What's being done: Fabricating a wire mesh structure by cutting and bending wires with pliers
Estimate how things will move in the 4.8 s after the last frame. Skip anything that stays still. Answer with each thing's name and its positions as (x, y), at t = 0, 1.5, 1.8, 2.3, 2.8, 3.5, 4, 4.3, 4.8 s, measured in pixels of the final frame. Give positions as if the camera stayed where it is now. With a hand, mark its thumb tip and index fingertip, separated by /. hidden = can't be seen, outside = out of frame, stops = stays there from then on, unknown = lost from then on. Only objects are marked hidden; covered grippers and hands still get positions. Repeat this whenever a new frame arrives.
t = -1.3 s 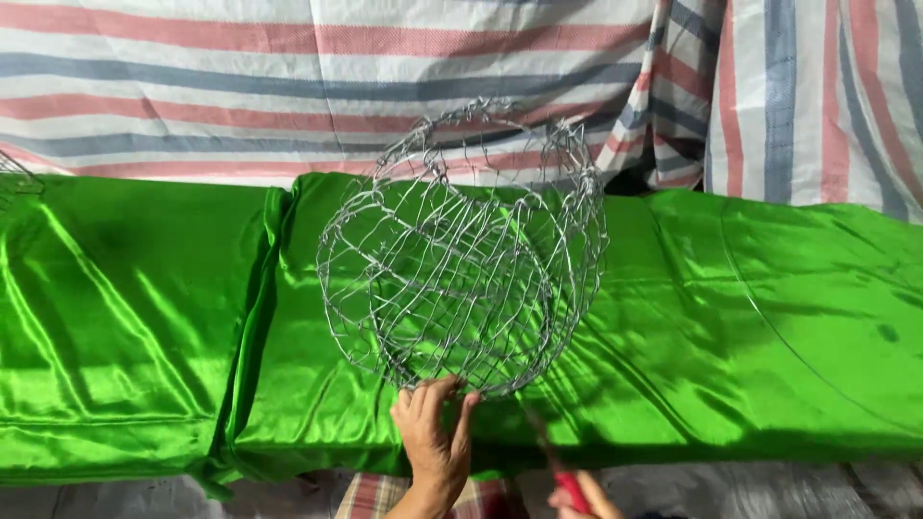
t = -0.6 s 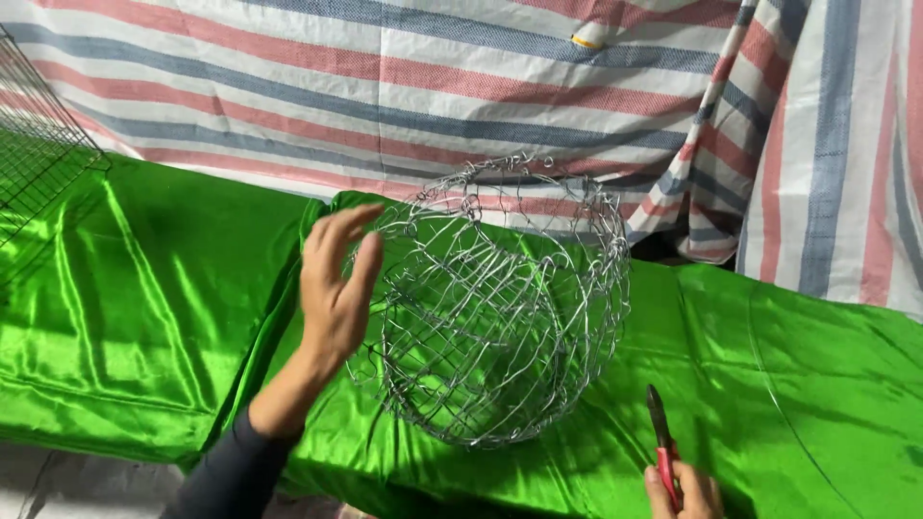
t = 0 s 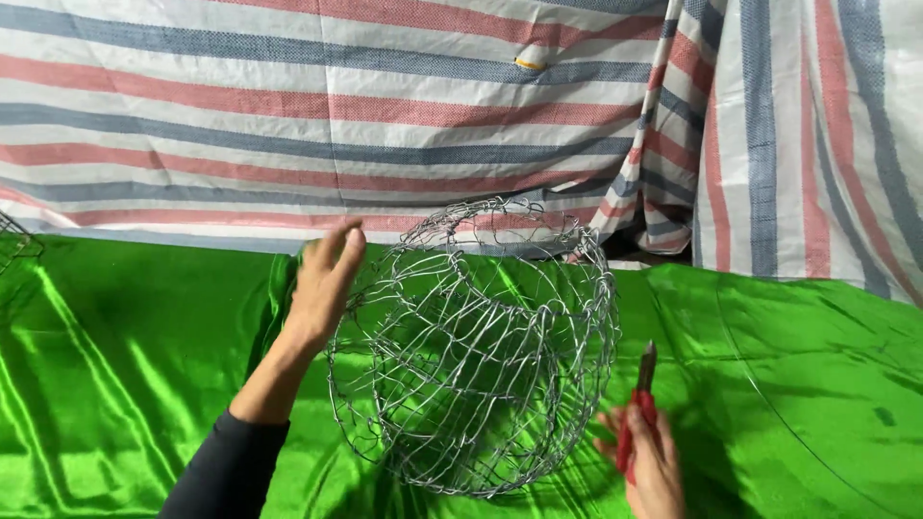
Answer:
silver wire mesh basket: (473, 346) (477, 382) (449, 383) (431, 372) (448, 374) (517, 304) (512, 203) (504, 237) (514, 261)
red-handled pliers: (639, 411) (647, 444) (627, 461) (627, 461) (627, 461) (627, 461) (627, 461) (627, 461) (626, 427)
left hand: (360, 244)/(374, 229) (555, 387)/(521, 364) (533, 378)/(486, 380) (519, 370)/(476, 377) (457, 256)/(442, 222) (392, 161)/(400, 175) (421, 378)/(474, 317) (433, 355)/(484, 327) (452, 376)/(493, 357)
right hand: (636, 420)/(630, 400) (621, 417)/(632, 401) (581, 320)/(579, 332) (555, 298)/(568, 327) (507, 261)/(516, 236) (613, 231)/(624, 197) (559, 360)/(592, 343) (532, 391)/(570, 374) (609, 450)/(649, 428)

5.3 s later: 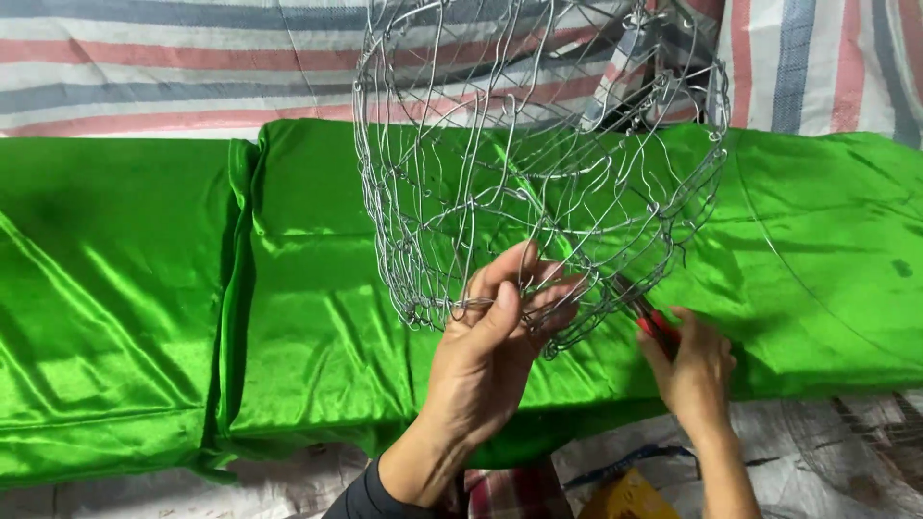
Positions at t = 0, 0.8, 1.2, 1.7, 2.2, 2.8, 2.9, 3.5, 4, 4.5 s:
silver wire mesh basket: (534, 159) (516, 145) (501, 139) (488, 132) (523, 120) (525, 130) (511, 135) (483, 150) (565, 157) (585, 155)
red-handled pliers: (653, 321) (568, 416) (549, 399) (553, 385) (578, 392) (572, 386) (569, 386) (594, 396) (631, 405) (631, 408)
left hand: (510, 290)/(531, 249) (451, 277)/(472, 249) (450, 289)/(464, 256) (458, 301)/(484, 255) (453, 275)/(487, 223) (474, 281)/(504, 232) (468, 281)/(498, 231) (486, 295)/(529, 264) (562, 305)/(594, 257) (580, 311)/(612, 269)
right hand: (642, 339)/(676, 308) (591, 462)/(565, 465) (552, 450)/(537, 421) (540, 434)/(551, 393) (585, 449)/(568, 419) (561, 431)/(551, 404) (555, 427)/(552, 396) (605, 459)/(583, 403) (627, 465)/(606, 403) (632, 467)/(606, 416)

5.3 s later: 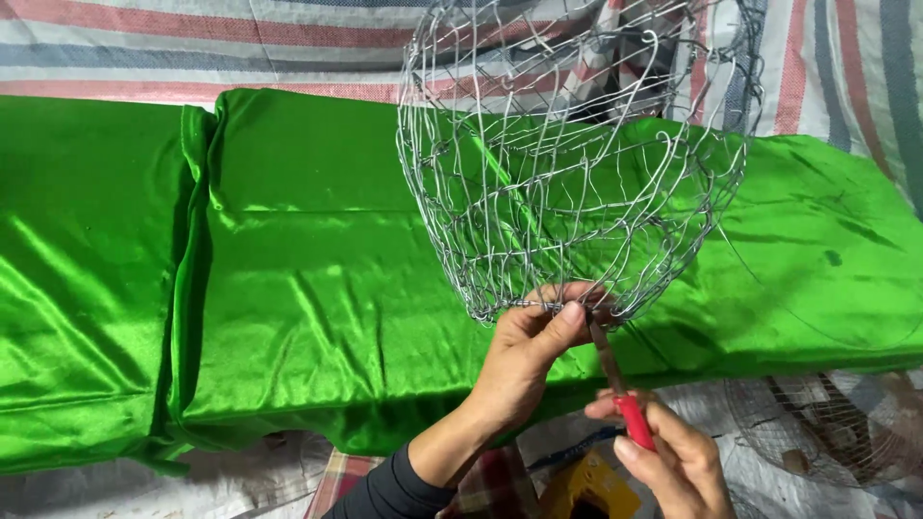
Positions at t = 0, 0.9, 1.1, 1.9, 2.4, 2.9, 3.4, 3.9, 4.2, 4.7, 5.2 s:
silver wire mesh basket: (574, 137) (565, 142) (555, 134) (539, 142) stops
red-handled pliers: (625, 398) (666, 344) (669, 336) (675, 365) (691, 364) (721, 384) (672, 347) (679, 330) (679, 323) (675, 325) (680, 309)
left hand: (578, 313)/(599, 291) (575, 321)/(579, 306) (573, 316)/(579, 303) (574, 303)/(579, 290) (594, 311)/(599, 291) (569, 297)/(596, 291) (555, 314)/(553, 303) (548, 313)/(545, 312) (545, 313)/(537, 308) (537, 307)/(533, 305) (531, 305)/(541, 303)
right hand: (628, 451)/(605, 411) (658, 398)/(667, 385) (678, 384)/(681, 371) (687, 423)/(669, 409) (735, 417)/(700, 415) (718, 454)/(696, 426) (682, 427)/(680, 387) (711, 406)/(706, 389) (728, 390)/(704, 374) (727, 353)/(689, 380) (750, 348)/(707, 358)

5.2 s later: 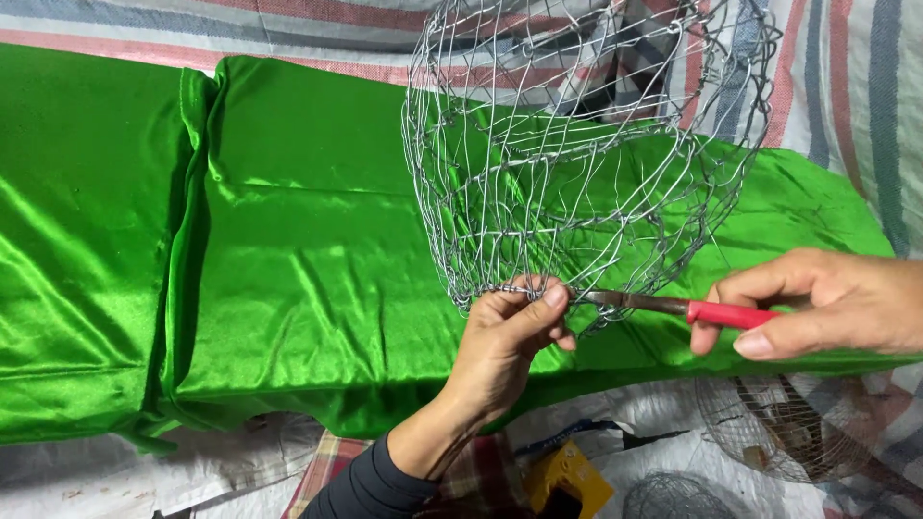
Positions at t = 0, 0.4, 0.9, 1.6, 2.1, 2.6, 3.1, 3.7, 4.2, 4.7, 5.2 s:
silver wire mesh basket: (580, 144) (585, 143) (577, 140) (585, 141) (602, 153) (608, 155) (607, 163) (602, 163) (585, 165) (602, 170) (600, 165)
red-handled pliers: (689, 310) (662, 308) (640, 317) (658, 316) (640, 339) (649, 362) (696, 422) (701, 391) (710, 362) (789, 388) (756, 331)
left hand: (557, 298)/(566, 297) (545, 294)/(551, 286) (504, 269)/(530, 254) (514, 251)/(535, 270) (506, 249)/(532, 268) (513, 263)/(541, 277) (555, 301)/(580, 311) (564, 305)/(588, 317) (558, 306)/(577, 317) (551, 296)/(583, 305) (540, 301)/(567, 291)
right hand: (755, 348)/(711, 357) (707, 364)/(686, 358) (659, 372)/(655, 355) (672, 352)/(689, 355) (661, 387)/(665, 399) (660, 415)/(663, 419) (704, 485)/(679, 471) (695, 438)/(717, 451) (717, 409)/(738, 422) (775, 447)/(755, 431) (728, 364)/(724, 353)

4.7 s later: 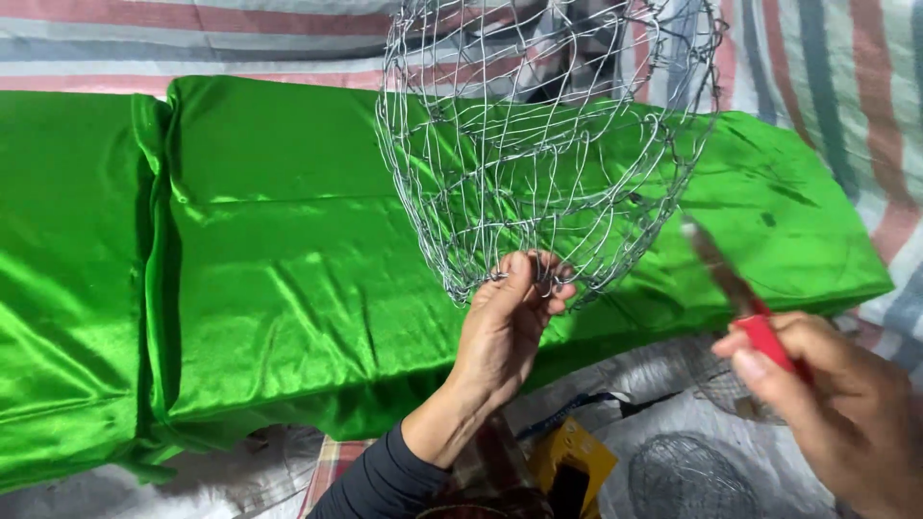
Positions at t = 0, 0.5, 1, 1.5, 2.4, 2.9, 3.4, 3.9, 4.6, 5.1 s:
silver wire mesh basket: (545, 133) (544, 129) (553, 126) (544, 116) (513, 115) (514, 123) (512, 128) (508, 132) (471, 138) (433, 131)
red-handled pliers: (747, 310) (713, 264) (651, 246) (652, 225) (617, 258) (596, 357) (558, 379) (554, 370) (529, 383) (553, 367)
left hand: (516, 261)/(549, 265) (508, 269)/(533, 256) (533, 272)/(543, 250) (440, 281)/(501, 289) (463, 264)/(489, 245) (461, 273)/(479, 254) (462, 290)/(479, 279) (454, 296)/(472, 285) (508, 310)/(472, 262) (489, 299)/(452, 255)
right hand: (742, 366)/(723, 355) (693, 300)/(688, 290) (612, 271)/(621, 260) (609, 251)/(623, 246) (575, 291)/(602, 266) (587, 396)/(585, 381) (565, 425)/(548, 393) (567, 436)/(559, 400) (532, 437)/(525, 379) (556, 423)/(534, 379)

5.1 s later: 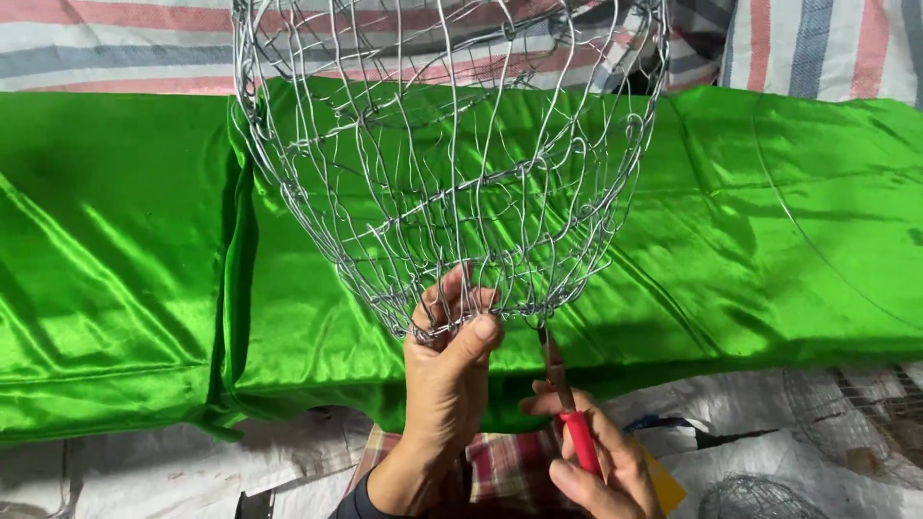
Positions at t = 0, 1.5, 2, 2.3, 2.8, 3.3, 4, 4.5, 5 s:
silver wire mesh basket: (447, 144) (444, 140) (462, 135) (476, 135) (418, 145) (400, 141) (406, 124) stops
red-handled pliers: (571, 412) (559, 396) (607, 380) (622, 378) (607, 378) (602, 379) (528, 347) (534, 342) (564, 356)
left hand: (490, 331)/(463, 276) (451, 317)/(474, 299) (457, 312)/(479, 297) (522, 343)/(504, 294) (525, 343)/(526, 300) (485, 341)/(497, 317) (439, 288)/(474, 250) (436, 282)/(461, 242) (431, 296)/(464, 260)
right hand: (561, 477)/(547, 420) (551, 428)/(557, 423) (623, 426)/(621, 417) (647, 432)/(637, 413) (633, 436)/(629, 419) (631, 434)/(624, 417) (531, 397)/(534, 388) (537, 388)/(542, 385) (574, 402)/(586, 399)

